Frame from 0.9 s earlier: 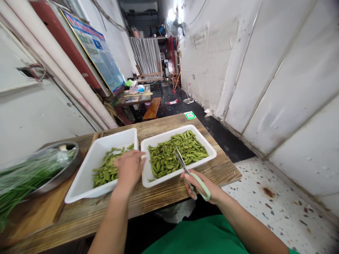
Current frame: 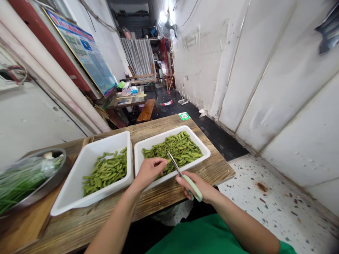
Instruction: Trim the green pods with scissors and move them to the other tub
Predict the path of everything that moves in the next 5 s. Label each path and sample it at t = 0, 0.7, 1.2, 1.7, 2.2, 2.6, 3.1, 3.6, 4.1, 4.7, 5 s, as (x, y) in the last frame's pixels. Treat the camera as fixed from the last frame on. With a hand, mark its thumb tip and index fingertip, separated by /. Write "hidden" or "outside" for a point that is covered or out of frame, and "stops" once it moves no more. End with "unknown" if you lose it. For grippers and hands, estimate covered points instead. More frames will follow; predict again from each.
green pod: (166, 162) (161, 155) (170, 164) (169, 163) hidden hidden hidden hidden hidden hidden hidden
left hand: (170, 163)/(170, 166) (165, 158)/(163, 156) (172, 162)/(166, 164) (173, 165)/(168, 165) (136, 162)/(135, 164) (152, 167)/(152, 171) (166, 161)/(166, 160) (171, 164)/(170, 167) (165, 159)/(161, 158) (159, 159)/(154, 160) (124, 160)/(121, 157)

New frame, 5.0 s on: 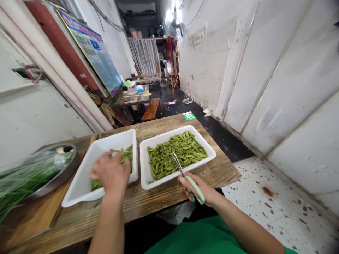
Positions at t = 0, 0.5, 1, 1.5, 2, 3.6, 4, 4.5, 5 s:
green pod: hidden hidden hidden hidden hidden hidden (164, 158) (169, 167) (165, 157)
left hand: (131, 157)/(127, 154) (158, 161)/(157, 165) (172, 158)/(171, 158) (177, 162)/(176, 164) (172, 156)/(168, 156) (156, 176)/(155, 177) (166, 160)/(168, 164) (173, 165)/(170, 173) (167, 155)/(165, 156)

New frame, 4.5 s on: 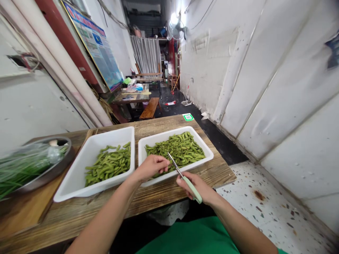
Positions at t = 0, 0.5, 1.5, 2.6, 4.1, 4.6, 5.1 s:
green pod: (168, 165) (165, 156) (124, 152) hidden hidden hidden hidden
green pod: hidden hidden hidden (169, 160) (172, 157) (128, 152) hidden
left hand: (172, 163)/(168, 171) (166, 153)/(164, 154) (132, 151)/(130, 149) (172, 161)/(173, 162) (173, 154)/(165, 157) (136, 151)/(133, 149) (151, 157)/(153, 160)
right hand: (177, 181)/(180, 185) (183, 173)/(178, 180) (181, 175)/(180, 181) (180, 177)/(179, 184) (182, 170)/(178, 178) (182, 175)/(182, 181) (180, 178)/(180, 183)

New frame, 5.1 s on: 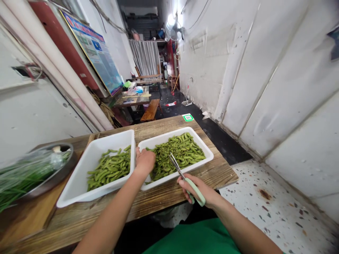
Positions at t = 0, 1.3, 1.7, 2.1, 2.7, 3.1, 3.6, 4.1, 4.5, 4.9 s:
left hand: (152, 160)/(153, 162) (171, 159)/(170, 158) (175, 158)/(173, 157) (177, 160)/(175, 161) (135, 155)/(137, 150) (151, 157)/(151, 160) (169, 161)/(168, 161) (169, 160)/(168, 162) (174, 162)/(172, 162) (171, 157)/(166, 157)

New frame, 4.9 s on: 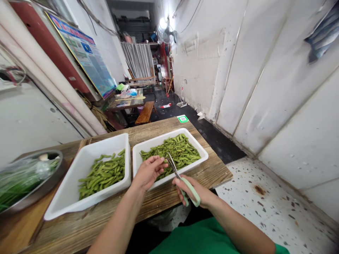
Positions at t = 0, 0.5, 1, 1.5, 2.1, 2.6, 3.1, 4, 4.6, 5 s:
green pod: hidden hidden hidden hidden (165, 161) (168, 164) (167, 166) (147, 158) hidden hidden
left hand: (166, 159)/(162, 160) (168, 160)/(163, 164) (115, 158)/(113, 153) (145, 153)/(146, 158) (165, 165)/(166, 163) (169, 166)/(169, 170) (169, 167)/(168, 170) (152, 160)/(150, 160) (146, 154)/(148, 158) (156, 158)/(158, 160)

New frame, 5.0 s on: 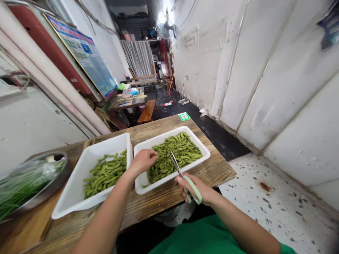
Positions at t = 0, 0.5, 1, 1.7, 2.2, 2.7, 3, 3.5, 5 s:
scissors with pale green handles: (183, 177) (183, 179) (182, 179) (180, 179) (181, 168) (182, 152) (178, 148) (178, 148) (178, 163)
green pod: (157, 155) (163, 161) (166, 163) (166, 162) (161, 160) hidden hidden hidden hidden
left hand: (157, 157)/(158, 159) (165, 163)/(168, 161) (168, 166)/(170, 163) (167, 159)/(163, 161) (164, 159)/(159, 160) (135, 160)/(136, 163) (154, 165)/(154, 170) (161, 156)/(159, 153) (165, 159)/(163, 161)
right hand: (176, 178)/(177, 185) (176, 180)/(179, 188) (174, 181)/(181, 189) (175, 173)/(172, 183) (172, 177)/(185, 177) (179, 147)/(177, 157) (174, 147)/(173, 153) (172, 150)/(178, 154) (172, 171)/(184, 170)

